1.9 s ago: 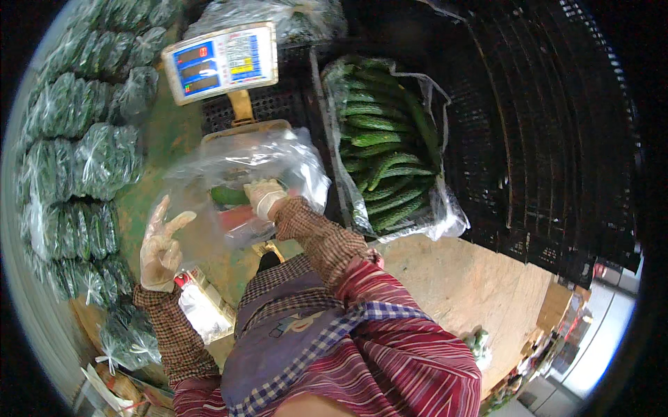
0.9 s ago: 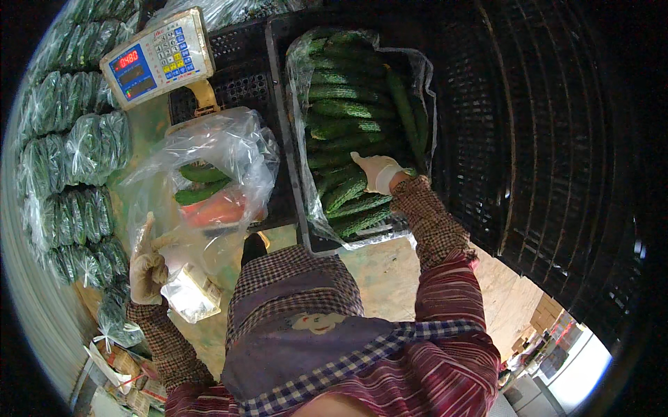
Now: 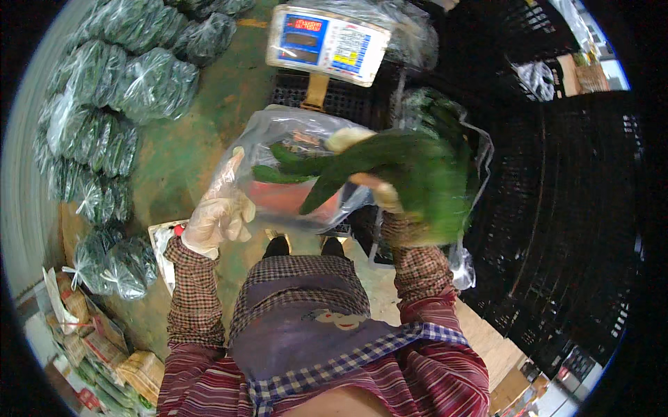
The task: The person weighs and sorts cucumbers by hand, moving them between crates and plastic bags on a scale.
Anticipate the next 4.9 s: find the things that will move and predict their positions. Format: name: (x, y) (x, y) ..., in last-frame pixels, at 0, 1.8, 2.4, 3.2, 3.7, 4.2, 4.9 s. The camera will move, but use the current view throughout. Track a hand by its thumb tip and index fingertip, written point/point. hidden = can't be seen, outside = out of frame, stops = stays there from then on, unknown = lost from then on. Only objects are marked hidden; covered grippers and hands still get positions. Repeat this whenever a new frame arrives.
clear plastic bag: (292, 167) (330, 185) (331, 178) (321, 184) (327, 192) (325, 194) (319, 197)
bunch of three long cucumbers: hidden (454, 164) (469, 177) (441, 166) (471, 152) (470, 153) (451, 224)
left hand: (237, 205)/(241, 155) (264, 209)/(256, 178) (264, 219)/(260, 183) (248, 208)/(256, 171) (251, 210)/(258, 174) (250, 212)/(251, 177) (260, 212)/(271, 180)
right hand: (362, 178)/(353, 141) (455, 190)/(474, 183) (460, 197)/(476, 192) (455, 175)/(450, 136) (493, 163)/(484, 143) (488, 154)/(483, 142) (459, 235)/(456, 214)

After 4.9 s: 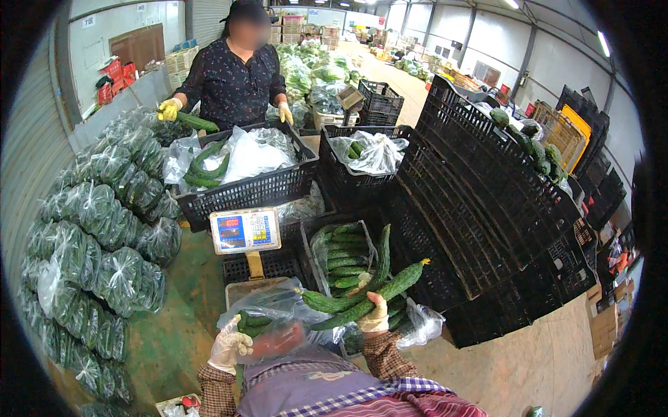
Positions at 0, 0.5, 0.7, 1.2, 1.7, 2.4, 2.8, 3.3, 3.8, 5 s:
clear plastic bag: (271, 318) (269, 321) (270, 324) (249, 303) (216, 305) (272, 288) (288, 299) (288, 301) (291, 294) (305, 293)
bunch of three long cucumbers: (367, 293) (357, 289) (356, 293) (253, 329) (249, 328) (264, 314) (264, 314) (264, 314) (264, 314) hidden
thick green cucumber: hidden hidden hidden hidden hidden hidden (370, 308) (367, 312) (395, 258) (316, 241)
slender green cucumber: hidden hidden hidden hidden hidden hidden (375, 319) (367, 325) (381, 254) (341, 315)
left hand: (239, 336)/(240, 318) (241, 334)/(240, 316) (242, 335)/(241, 316) (225, 327)/(219, 302) (208, 343)/(201, 314) (232, 330)/(222, 311) (234, 329)/(214, 314) (251, 340)/(232, 323) (246, 336)/(233, 318) (279, 289)/(282, 274)
right hand: (372, 294)/(364, 284) (359, 293)/(356, 277) (356, 298)/(355, 277) (264, 328)/(257, 301) (268, 319)/(254, 304) (370, 302)/(367, 292) (319, 351)/(320, 331) (390, 323)/(377, 306) (402, 275)/(384, 270) (328, 279)/(322, 249)

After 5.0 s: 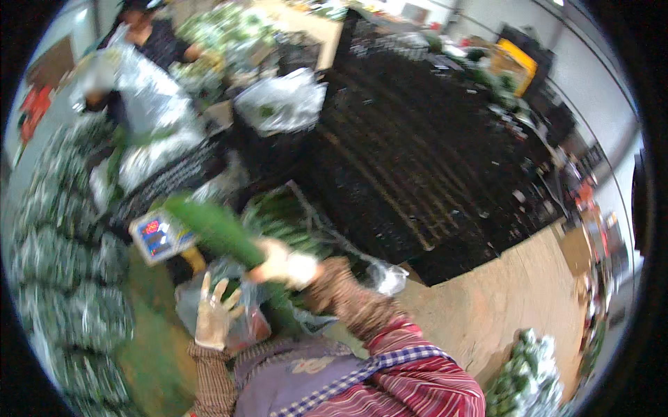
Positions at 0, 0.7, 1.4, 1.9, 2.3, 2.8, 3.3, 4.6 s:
clear plastic bag: (224, 308) (224, 308) (224, 308) (216, 280) (206, 281) (151, 318) (176, 297) (222, 284)
thick green cucumber: (224, 235) (462, 40) hidden hidden hidden hidden hidden hidden
slender green cucumber: (280, 308) (197, 305) (239, 301) (201, 301) (201, 301) hidden hidden hidden
pair of long curved cucumbers: hidden hidden (300, 282) (311, 297) (333, 247) (212, 292) (208, 321) (225, 316)
left hand: (206, 298)/(208, 275) (197, 304)/(204, 290) (235, 341)/(221, 317) (169, 342)/(155, 328) (168, 348)/(165, 336) (191, 369)/(170, 338) (167, 358)/(146, 331) (178, 345)/(155, 331)
right hand: (249, 277)/(235, 241) (428, 52)/(421, 45) (229, 317)/(224, 308) (322, 304)/(299, 283) (339, 258)/(320, 247) (222, 267)/(213, 261) (229, 326)/(208, 302) (332, 318)/(328, 296)

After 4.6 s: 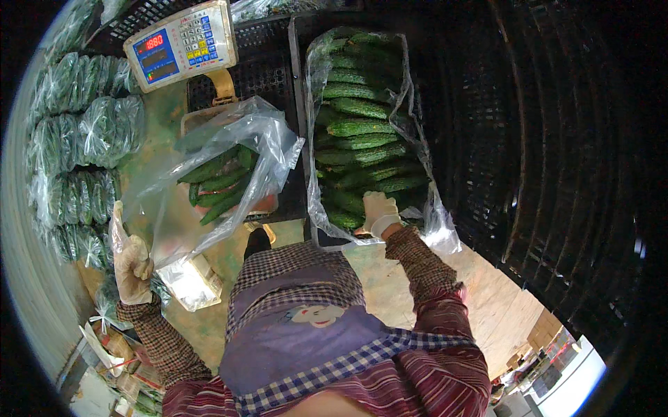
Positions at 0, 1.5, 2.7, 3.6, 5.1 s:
clear plastic bag: (214, 177) (150, 218) (219, 155) (217, 175) (171, 189)
pair of long cucumbers: (363, 204) (207, 187) (207, 145) (207, 145) hidden
straight green cucumber: hidden hidden hidden (361, 128) (196, 178)
left hand: (137, 243)/(120, 205) (127, 253)/(119, 203) (117, 221)/(112, 181) (127, 227)/(120, 192) (109, 233)/(109, 187)
right hand: (359, 230)/(371, 200) (248, 190)/(257, 94) (242, 167)/(222, 143) (363, 169)/(370, 116) (223, 181)/(239, 149)

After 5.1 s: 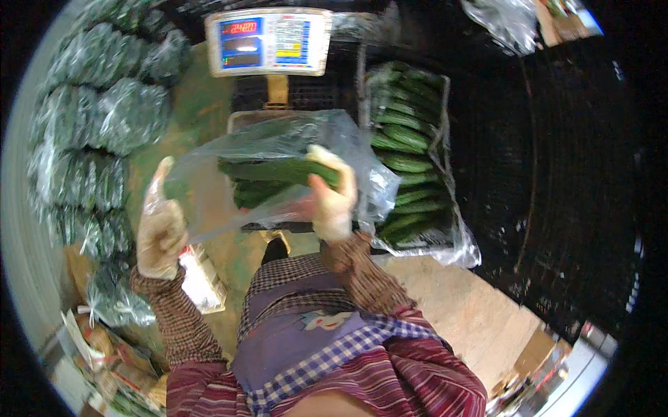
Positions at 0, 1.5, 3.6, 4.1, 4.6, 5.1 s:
clear plastic bag: (277, 175) (272, 188) (293, 154) (290, 154) (284, 166) (245, 179)
straight green cucumber: (282, 172) (251, 195) hidden hidden hidden hidden
pair of long cucumbers: hidden (400, 189) (280, 169) (280, 169) (280, 169) hidden
long green cucumber: hidden hidden (395, 120) (392, 136) (525, 157) (243, 195)
long cucumber with blossom: hidden hidden (399, 109) (398, 129) (537, 100) (272, 150)
left hand: (171, 214)/(167, 164) (188, 229)/(182, 176) (197, 210)/(178, 180) (201, 204)/(181, 174) (186, 213)/(180, 173) (180, 221)/(176, 166)
right hand: (307, 180)/(322, 153) (494, 221)/(477, 148) (401, 133)/(421, 105) (413, 158)/(423, 129) (529, 149)/(501, 72) (261, 173)/(256, 112)

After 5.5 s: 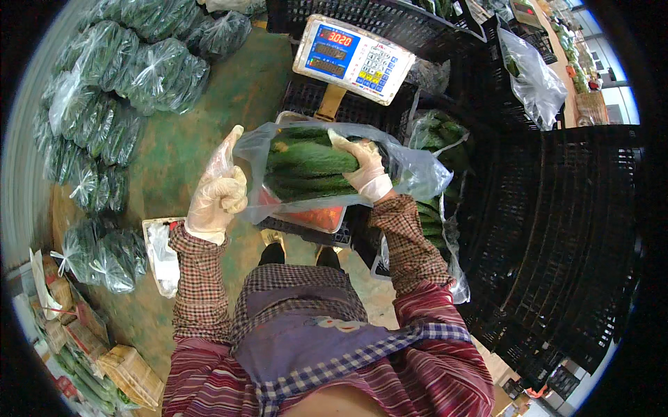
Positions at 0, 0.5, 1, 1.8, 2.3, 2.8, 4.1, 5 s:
clear plastic bag: (324, 169) (335, 173) (339, 177) (345, 164) (346, 165) (341, 164) (308, 168) (345, 169)
long green cucumber: (313, 172) (355, 176) (355, 176) hidden hidden hidden hidden hidden
long cucumber with blossom: (315, 158) (426, 161) (374, 144) (353, 170) (353, 170) (353, 170) hidden hidden
pair of cucumbers with blossom: hidden hidden hidden (440, 180) (440, 180) (426, 179) (358, 167) (335, 171)
left hand: (239, 186)/(238, 133) (249, 188)/(248, 134) (249, 187)/(247, 132) (268, 189)/(243, 142) (286, 185)/(259, 141) (281, 190)/(251, 147) (253, 204)/(254, 146) (251, 183)/(252, 139)
right hand: (341, 169)/(339, 134) (473, 139)/(387, 110) (354, 168)/(349, 138) (461, 185)/(474, 182) (516, 167)/(520, 167) (407, 183)/(419, 164) (394, 148)/(418, 124) (403, 172)/(419, 153)

